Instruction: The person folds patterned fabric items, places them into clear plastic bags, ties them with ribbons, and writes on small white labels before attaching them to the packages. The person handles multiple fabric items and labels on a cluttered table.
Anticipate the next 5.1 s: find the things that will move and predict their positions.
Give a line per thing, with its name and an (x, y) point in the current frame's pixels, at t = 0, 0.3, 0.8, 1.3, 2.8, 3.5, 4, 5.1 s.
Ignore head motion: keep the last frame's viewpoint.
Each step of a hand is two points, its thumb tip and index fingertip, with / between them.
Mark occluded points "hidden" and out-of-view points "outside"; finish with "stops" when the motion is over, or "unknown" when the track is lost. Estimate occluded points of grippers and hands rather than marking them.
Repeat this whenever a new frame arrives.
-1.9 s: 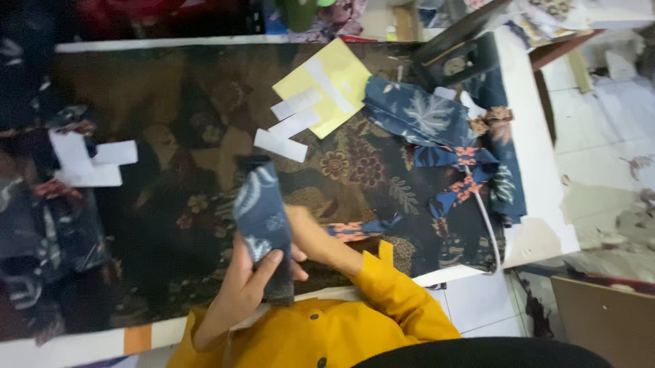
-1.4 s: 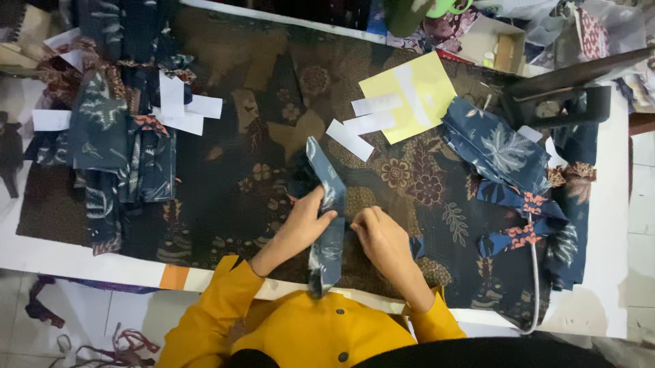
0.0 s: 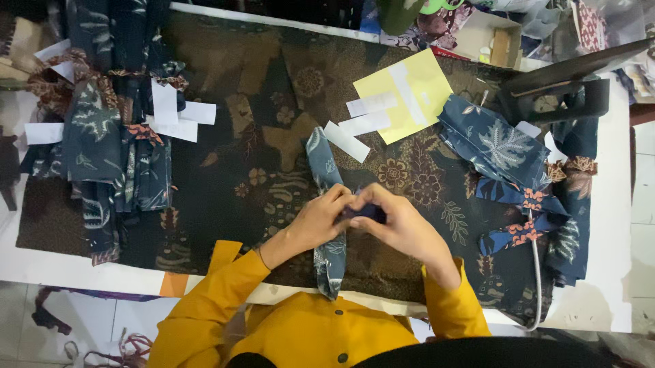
narrow folded blue patterned fabric: (330, 210) (331, 217) (327, 210) (328, 215) (330, 230) (335, 226) (336, 231) (338, 253)
navy and orange fabric ribbon: (360, 209) (331, 195) (329, 207) (337, 222) (335, 209) (352, 208) (351, 212) (347, 220)
left hand: (349, 221)/(352, 200) (339, 204)/(341, 205) (341, 219)/(344, 213) (323, 225)/(333, 215) (330, 194)/(336, 208) (334, 208)/(331, 208) (336, 206)/(327, 208) (328, 239)/(327, 234)
right hand: (357, 220)/(358, 196) (350, 207)/(345, 190) (338, 214)/(345, 200) (341, 211)/(340, 203) (346, 226)/(347, 216) (343, 222)/(354, 213) (338, 225)/(349, 215) (345, 244)/(342, 244)

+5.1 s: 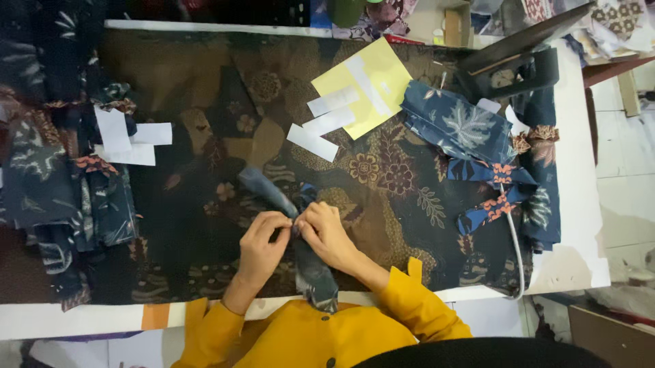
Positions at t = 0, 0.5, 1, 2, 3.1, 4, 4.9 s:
narrow folded blue patterned fabric: (300, 235) (298, 222) (303, 220) (239, 186) (218, 177) stops
navy and orange fabric ribbon: (304, 202) (306, 202) (309, 197) (279, 194) (246, 174) stops
white paper label: (312, 142) (312, 142) (312, 142) (312, 142) (331, 202) (326, 194) (319, 201)
thin brown pen: (443, 82) (443, 82) (443, 82) (443, 82) (387, 169) (362, 204) (358, 210)
left hand: (286, 222)/(283, 218) (282, 226)/(278, 221) (285, 221)/(281, 218) (264, 211)/(256, 196) (309, 179)/(307, 175) (287, 175)/(280, 168) (281, 185)/(274, 177)
right hand: (303, 225)/(302, 226) (299, 214)/(300, 221) (294, 214)/(297, 213) (376, 145)/(373, 134) (362, 171)/(366, 164) (302, 196)/(313, 195) (298, 203)/(309, 204)

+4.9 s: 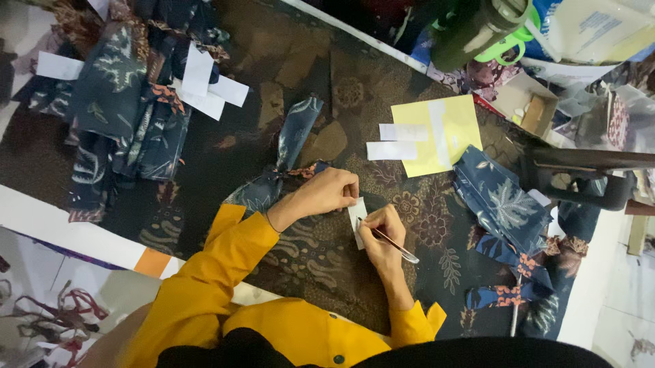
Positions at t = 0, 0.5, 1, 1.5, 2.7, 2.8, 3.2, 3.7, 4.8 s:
white paper label: (358, 220) (360, 221) (362, 225) (364, 226) (371, 224) (369, 222) (369, 217) (370, 221) (371, 226)
thin brown pen: (389, 240) (392, 242) (395, 243) (398, 245) (406, 249) (405, 250) (397, 250) (401, 251) (408, 254)
left hand: (354, 203)/(351, 196) (355, 203)/(352, 197) (358, 205)/(354, 198) (361, 206)/(357, 199) (368, 204)/(366, 197) (368, 203)/(364, 196) (367, 200)/(363, 194) (368, 203)/(365, 196) (368, 205)/(365, 199)
right hand: (362, 222)/(372, 226) (365, 220)/(375, 226) (368, 223)/(378, 229) (371, 222)/(381, 228) (377, 226)/(389, 231) (376, 227)/(386, 233) (370, 227)/(383, 234) (375, 229)/(387, 236) (381, 228)/(393, 237)

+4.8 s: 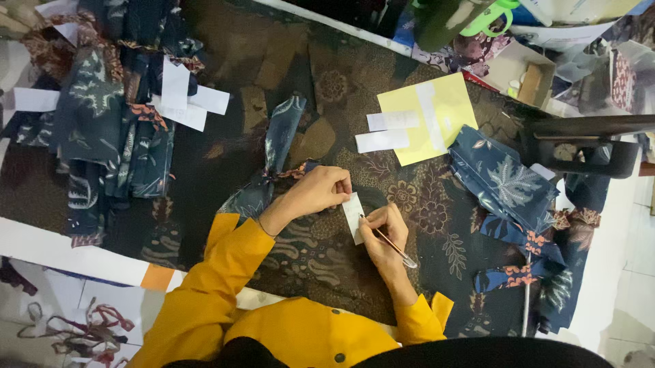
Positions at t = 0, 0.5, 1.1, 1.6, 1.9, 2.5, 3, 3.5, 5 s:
thin brown pen: (389, 242) (379, 254) (381, 258) (383, 257) (383, 256) (383, 259) (385, 259) (389, 257) (383, 270)
right hand: (361, 219)/(372, 227) (356, 229)/(367, 235) (354, 237)/(368, 243) (355, 233)/(369, 242) (356, 234)/(369, 241) (358, 235)/(370, 242) (360, 235)/(371, 241) (363, 232)/(375, 240) (357, 246)/(369, 254)

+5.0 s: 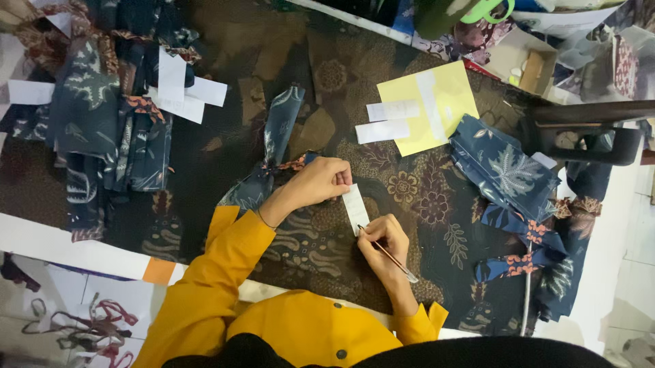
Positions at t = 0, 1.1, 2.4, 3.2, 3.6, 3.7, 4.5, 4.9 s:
white paper label: (355, 209) (359, 208) (365, 210) (363, 218) (362, 217) (363, 212) (363, 220) (360, 219)
thin brown pen: (388, 255) (389, 258) (397, 258) (439, 217) (441, 142) (446, 169) stops
stack of blue leaf-print fabric pieces: (504, 166) (504, 166) (504, 166) (504, 166) (504, 166) (504, 166) (585, 162) (507, 179)
left hand: (348, 190)/(345, 184) (352, 189)/(348, 184) (357, 189)/(352, 185) (355, 196)/(351, 192) (353, 196)/(342, 192) (352, 191)/(340, 190) (351, 198)/(340, 198) (348, 197)/(338, 195)
right hand: (361, 232)/(373, 239) (364, 235)/(378, 242) (375, 232)/(388, 241) (424, 210)/(434, 207) (431, 159)/(457, 142) (425, 185)/(457, 163) (559, 209)/(576, 198) (530, 181)/(531, 171)

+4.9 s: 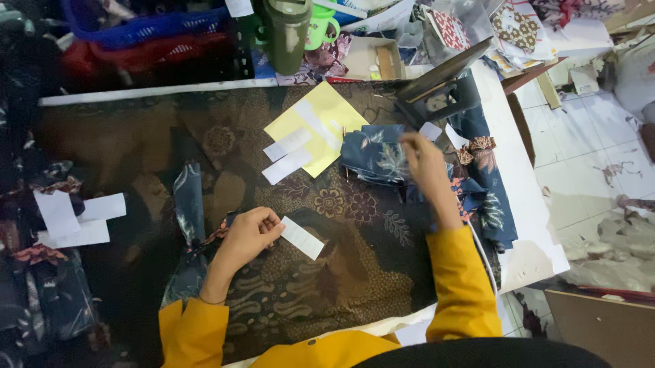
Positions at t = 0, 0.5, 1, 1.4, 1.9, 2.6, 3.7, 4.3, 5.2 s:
navy and orange fabric ribbon: (219, 232) (219, 232) (219, 232) (219, 232) (219, 232) (216, 231) (202, 249) hidden hidden
white paper label: (302, 237) (305, 242) (301, 303) (298, 293) (292, 297) (200, 300) (175, 280) (195, 266) (185, 277)
left hand: (283, 226)/(276, 228) (288, 230)/(286, 224) (296, 284)/(293, 281) (293, 286)/(288, 278) (291, 284)/(284, 281) (195, 283)/(188, 276) (183, 268)/(167, 261) (197, 264)/(192, 258) (183, 253)/(187, 252)
right hand: (405, 146)/(403, 139) (425, 135)/(432, 134) (362, 237)/(355, 229) (316, 282)/(313, 270) (308, 281)/(310, 272) (235, 227)/(236, 216) (196, 272)/(186, 260) (211, 259)/(208, 260) (202, 264)/(197, 259)

